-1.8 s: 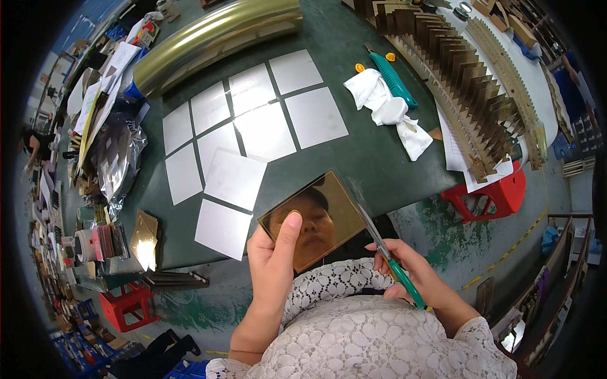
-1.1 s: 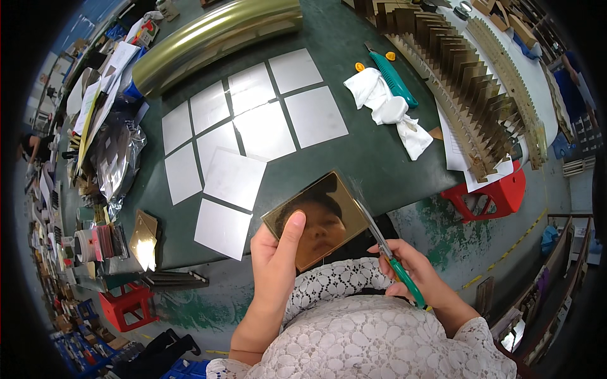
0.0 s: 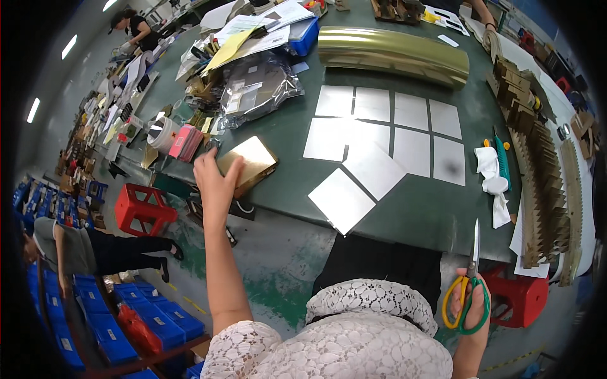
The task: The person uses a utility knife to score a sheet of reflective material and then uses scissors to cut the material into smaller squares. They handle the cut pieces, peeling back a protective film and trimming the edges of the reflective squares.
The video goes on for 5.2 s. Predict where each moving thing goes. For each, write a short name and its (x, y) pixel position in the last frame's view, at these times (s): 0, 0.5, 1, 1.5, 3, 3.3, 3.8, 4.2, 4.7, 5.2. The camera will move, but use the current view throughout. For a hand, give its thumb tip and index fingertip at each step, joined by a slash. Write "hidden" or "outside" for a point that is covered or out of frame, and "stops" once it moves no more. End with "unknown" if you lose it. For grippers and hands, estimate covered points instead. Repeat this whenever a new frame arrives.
green and yellow scissors: (471, 280) (482, 274) (491, 268) (506, 263) (504, 247) (504, 246) (501, 248) (503, 248) (485, 267) (409, 295)
gold mirror square with white back: (341, 201) (341, 201) (341, 201) (341, 201) (341, 201) (341, 201) (341, 201) (341, 201) (341, 201) (330, 219)
white-backed reflective square: (375, 170) (375, 170) (375, 170) (375, 170) (375, 170) (375, 170) (375, 170) (375, 170) (375, 170) (368, 191)
left hand: (241, 163)/(215, 148) (262, 181)/(242, 147) (342, 269)/(347, 270) (461, 265)/(474, 233) (460, 239)/(462, 236) (444, 254)/(447, 251) (450, 219)/(453, 211) (435, 274)/(458, 244) (358, 257)/(361, 250) (329, 253)/(334, 244)
right hand: (483, 284)/(462, 271) (472, 277)/(480, 258) (494, 281)/(482, 260) (510, 273)/(497, 253) (506, 240)/(497, 234) (507, 240)/(497, 234) (500, 244)/(494, 235) (504, 243)/(497, 235) (484, 284)/(474, 262) (400, 321)/(397, 291)

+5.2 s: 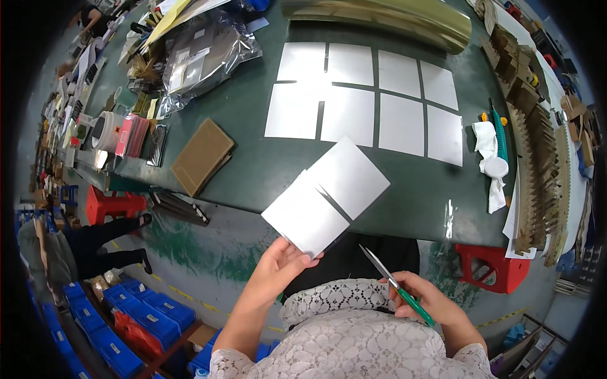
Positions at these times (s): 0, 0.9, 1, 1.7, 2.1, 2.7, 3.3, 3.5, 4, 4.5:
green and yellow scissors: (398, 287) (375, 271) (374, 269) (362, 258) (349, 253) (336, 248) (384, 251) (439, 248) (464, 269) (441, 287)
gold mirror square with white back: (305, 216) (296, 220) (296, 220) (295, 220) (287, 224) (276, 231) (304, 255) (391, 264) (448, 259) (442, 216)
white-backed reflective square: (349, 177) (346, 186) (346, 187) (346, 189) (340, 193) (336, 195) (324, 190) stops
left hand: (307, 252)/(311, 236) (301, 242)/(301, 225) (301, 241)/(301, 229) (299, 242)/(298, 227) (292, 247)/(291, 230) (284, 252)/(286, 234) (287, 256)/(298, 237) (357, 264)/(380, 252) (415, 260)/(419, 237) (413, 223)/(410, 204)
right hand: (391, 316)/(386, 282) (369, 305)/(363, 266) (368, 304)/(363, 265) (357, 293)/(351, 262) (344, 284)/(337, 255) (324, 267)/(327, 256) (388, 270)/(365, 241) (415, 269)/(421, 229) (440, 285)/(456, 251) (420, 320)/(432, 274)

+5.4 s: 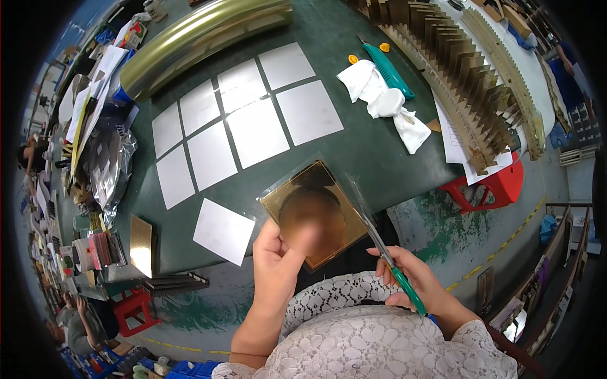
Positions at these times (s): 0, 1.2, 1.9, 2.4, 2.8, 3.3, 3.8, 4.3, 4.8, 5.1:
green and yellow scissors: (391, 262) (397, 243) (394, 257) (394, 261) (394, 260) (396, 261) (387, 244) (395, 254) (387, 268) (388, 269)
gold mirror square with white back: (313, 214) (324, 258) (310, 222) (313, 225) (316, 227) (319, 229) (338, 261) (302, 238) (306, 230) (308, 231)
left hand: (309, 230)/(305, 209) (312, 278)/(305, 261) (289, 229)/(284, 205) (296, 233)/(291, 208) (299, 234)/(294, 209) (302, 233)/(295, 211) (328, 263)/(325, 237) (266, 212)/(278, 211) (292, 229)/(280, 207) (295, 232)/(283, 208)
right hand: (379, 308)/(373, 251) (391, 258)/(378, 239) (395, 303)/(376, 245) (382, 310)/(374, 249) (383, 307)/(375, 248) (380, 304)/(377, 248) (375, 266)/(369, 239) (394, 283)/(378, 248) (382, 314)/(368, 257) (381, 316)/(368, 257)

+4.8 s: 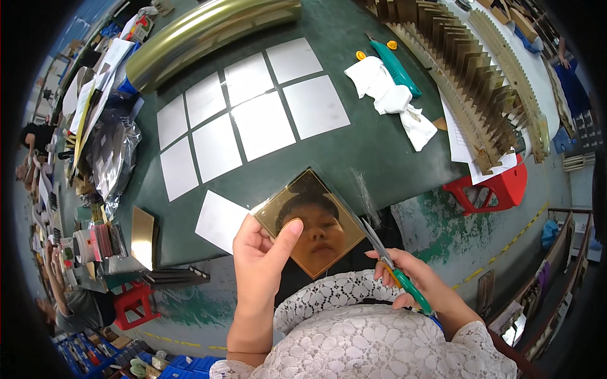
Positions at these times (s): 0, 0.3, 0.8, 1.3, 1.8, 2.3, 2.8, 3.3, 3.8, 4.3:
green and yellow scissors: (391, 265) (391, 266) (391, 263) (393, 262) (398, 246) (404, 231) (393, 260) stops
gold mirror square with white back: (310, 224) (313, 225) (315, 226) (320, 226) (343, 277) (339, 249) (310, 226) (312, 229) (314, 230) (320, 228)
left hand: (296, 222)/(285, 200) (300, 225)/(288, 201) (303, 226)/(291, 202) (308, 224)/(298, 201) (338, 271)/(342, 239) (325, 262)/(329, 238) (304, 239)/(304, 221) (306, 242)/(306, 221) (310, 243)/(311, 223) (316, 241)/(317, 221)
right hand: (385, 312)/(372, 254) (384, 314)/(372, 254) (384, 313)/(374, 254) (383, 308)/(376, 255) (388, 266)/(379, 238) (383, 254)/(384, 217) (380, 301)/(377, 250) (378, 304)/(376, 252) (379, 304)/(377, 253) (383, 300)/(378, 254)

